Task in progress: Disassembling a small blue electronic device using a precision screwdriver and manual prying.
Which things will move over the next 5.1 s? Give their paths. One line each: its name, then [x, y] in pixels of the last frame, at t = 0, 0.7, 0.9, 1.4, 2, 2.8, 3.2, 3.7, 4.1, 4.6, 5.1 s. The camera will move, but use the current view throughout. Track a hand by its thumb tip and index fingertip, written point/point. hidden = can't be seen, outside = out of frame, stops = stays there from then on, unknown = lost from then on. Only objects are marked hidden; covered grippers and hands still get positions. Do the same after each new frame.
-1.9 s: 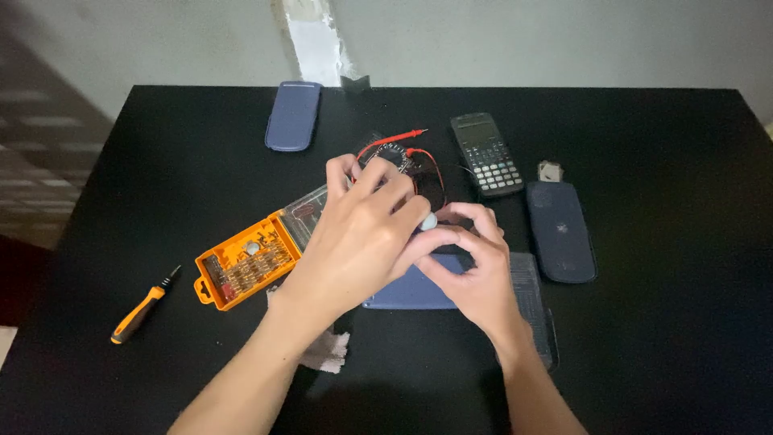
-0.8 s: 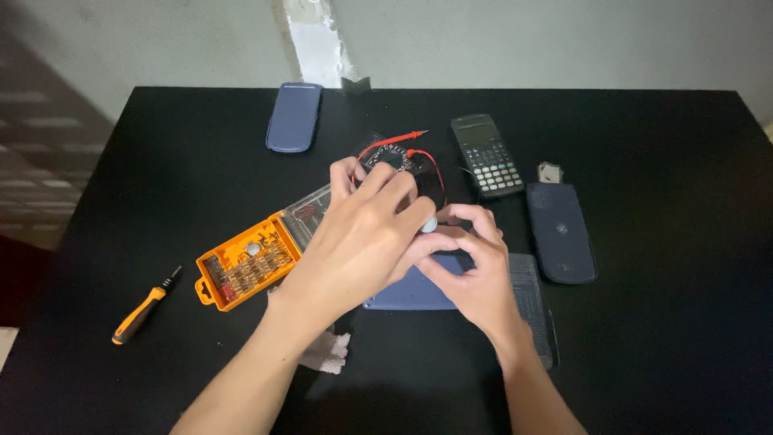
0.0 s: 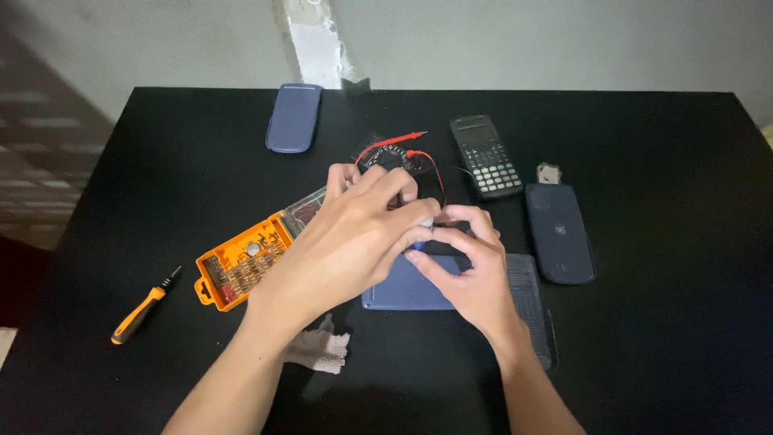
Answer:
left hand: [418, 229]/[432, 217] [453, 228]/[417, 219] [427, 232]/[449, 200] [446, 237]/[435, 221] [424, 234]/[449, 216] [446, 233]/[433, 204] [426, 222]/[425, 224] [454, 232]/[417, 214] [421, 227]/[426, 223] [443, 220]/[413, 211] [431, 228]/[424, 219]

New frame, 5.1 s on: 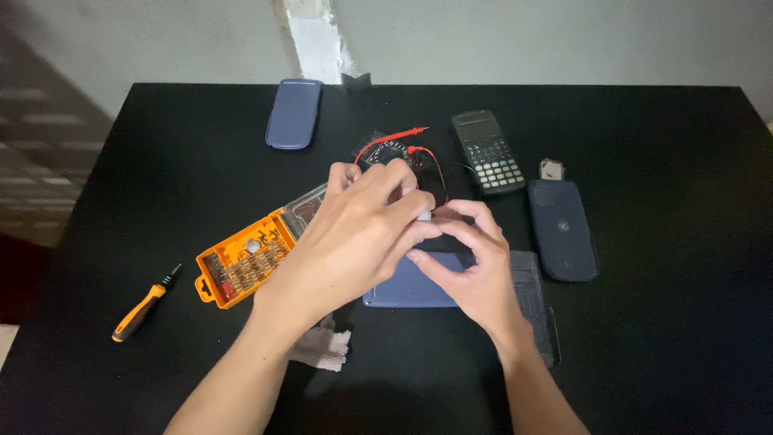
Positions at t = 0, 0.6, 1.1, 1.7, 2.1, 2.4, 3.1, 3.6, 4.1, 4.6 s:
blue precision screwdriver with grey cap: [423, 219] [426, 217] [425, 220] [426, 219] [426, 218] [426, 218] [425, 218] [345, 177] [363, 182] [337, 170]
left hand: [432, 226]/[425, 217] [432, 224]/[441, 193] [451, 227]/[416, 217] [437, 231]/[430, 219] [453, 225]/[415, 225] [454, 226]/[416, 226] [454, 225]/[417, 225] [306, 108]/[317, 134] [326, 119]/[339, 148] [289, 108]/[303, 139]
right hand: [415, 250]/[423, 228] [418, 248]/[423, 231] [418, 249]/[424, 230] [420, 248]/[424, 234] [420, 247]/[429, 231] [421, 247]/[427, 228] [421, 245]/[428, 221] [444, 234]/[449, 211] [414, 247]/[426, 239] [423, 241]/[427, 242]

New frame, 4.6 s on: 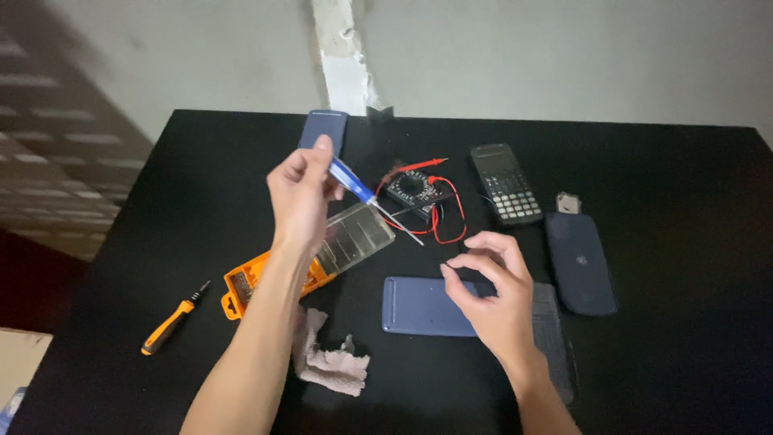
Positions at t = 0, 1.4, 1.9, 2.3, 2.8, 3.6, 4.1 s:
blue precision screwdriver with grey cap: [366, 196] [268, 168] [285, 166] [401, 265] [404, 286] [422, 293] [449, 290]
left hand: [326, 139]/[336, 167] [211, 121]/[221, 162] [226, 111]/[238, 150] [403, 238]/[384, 239] [403, 267]/[389, 263] [432, 284]/[412, 272] [473, 317]/[490, 254]
right hand: [445, 266]/[449, 267] [442, 264]/[443, 259] [454, 255]/[457, 245] [448, 337]/[438, 296] [434, 348]/[437, 309] [431, 342]/[430, 308] [430, 307]/[438, 293]

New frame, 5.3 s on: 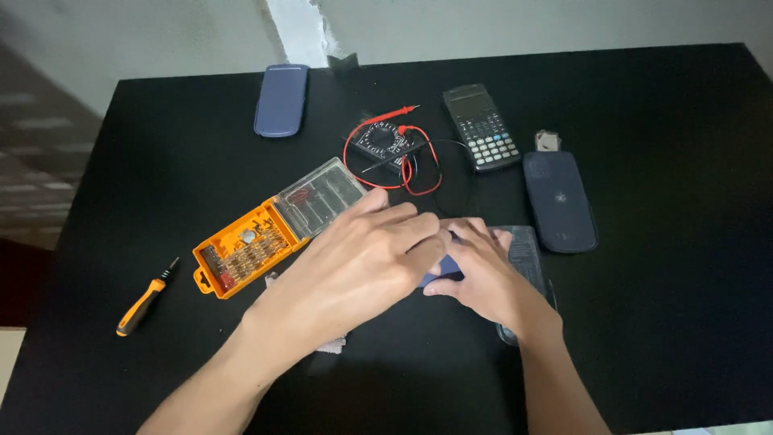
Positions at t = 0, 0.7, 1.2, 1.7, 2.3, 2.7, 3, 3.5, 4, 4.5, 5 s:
left hand: [412, 256]/[425, 250] [408, 240]/[408, 248] [368, 247]/[405, 252] [422, 234]/[392, 247] [373, 245]/[426, 239] [450, 264]/[411, 237] [390, 265]/[442, 223] [449, 246]/[419, 233] [408, 253]/[427, 226] [399, 254]/[440, 230] [450, 244]/[417, 236]
right hand: [428, 288]/[425, 239] [418, 284]/[416, 253] [406, 270]/[410, 255] [413, 272]/[412, 243] [413, 265]/[415, 250] [416, 269]/[418, 252] [414, 265]/[414, 249] [421, 266]/[421, 255] [417, 274]/[418, 242] [419, 263]/[419, 249] [428, 264]/[423, 268]

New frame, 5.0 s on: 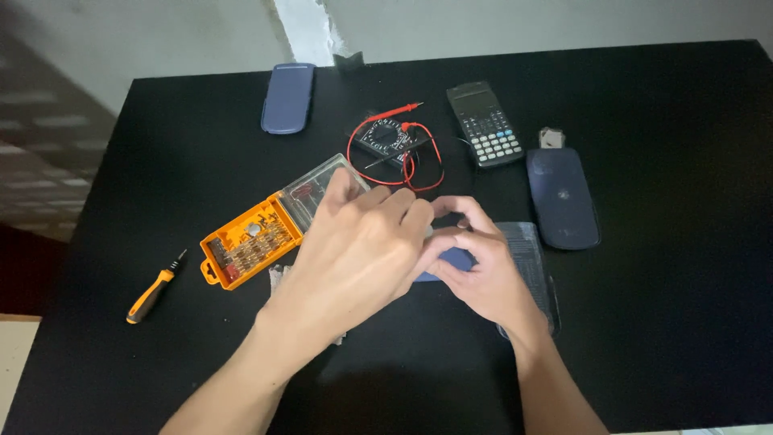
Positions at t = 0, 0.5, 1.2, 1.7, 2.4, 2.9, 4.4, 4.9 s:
left hand: [444, 236]/[411, 227] [423, 234]/[412, 214] [399, 237]/[409, 234] [444, 251]/[409, 212] [453, 249]/[402, 230] [439, 247]/[423, 221] [412, 243]/[434, 206] [410, 248]/[426, 210]
right hand: [424, 257]/[419, 261] [413, 267]/[414, 232] [415, 262]/[414, 231] [418, 258]/[415, 248] [421, 259]/[419, 256] [413, 266]/[419, 243] [414, 264]/[414, 240] [419, 263]/[411, 245]

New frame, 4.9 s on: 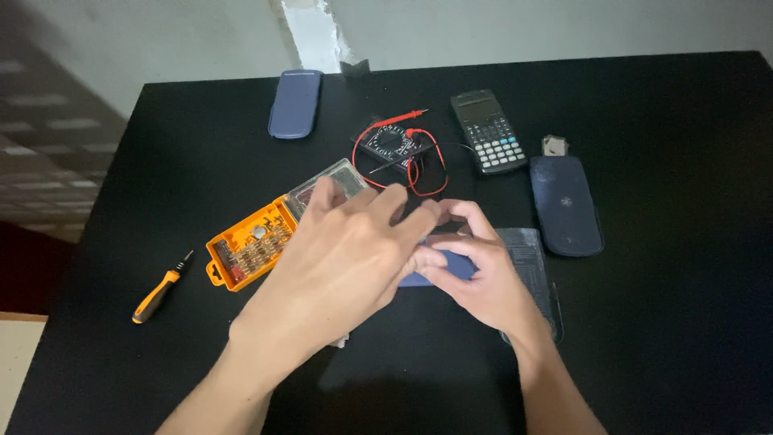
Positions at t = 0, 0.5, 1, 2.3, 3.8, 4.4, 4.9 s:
left hand: [415, 250]/[431, 213] [428, 238]/[412, 238] [401, 256]/[433, 220] [447, 253]/[407, 231] [432, 240]/[411, 232] [406, 252]/[418, 235] [451, 249]/[396, 233]
right hand: [422, 266]/[415, 248] [418, 270]/[422, 262] [421, 264]/[421, 253] [425, 265]/[420, 253] [423, 265]/[422, 235] [423, 266]/[416, 251] [423, 263]/[419, 255]

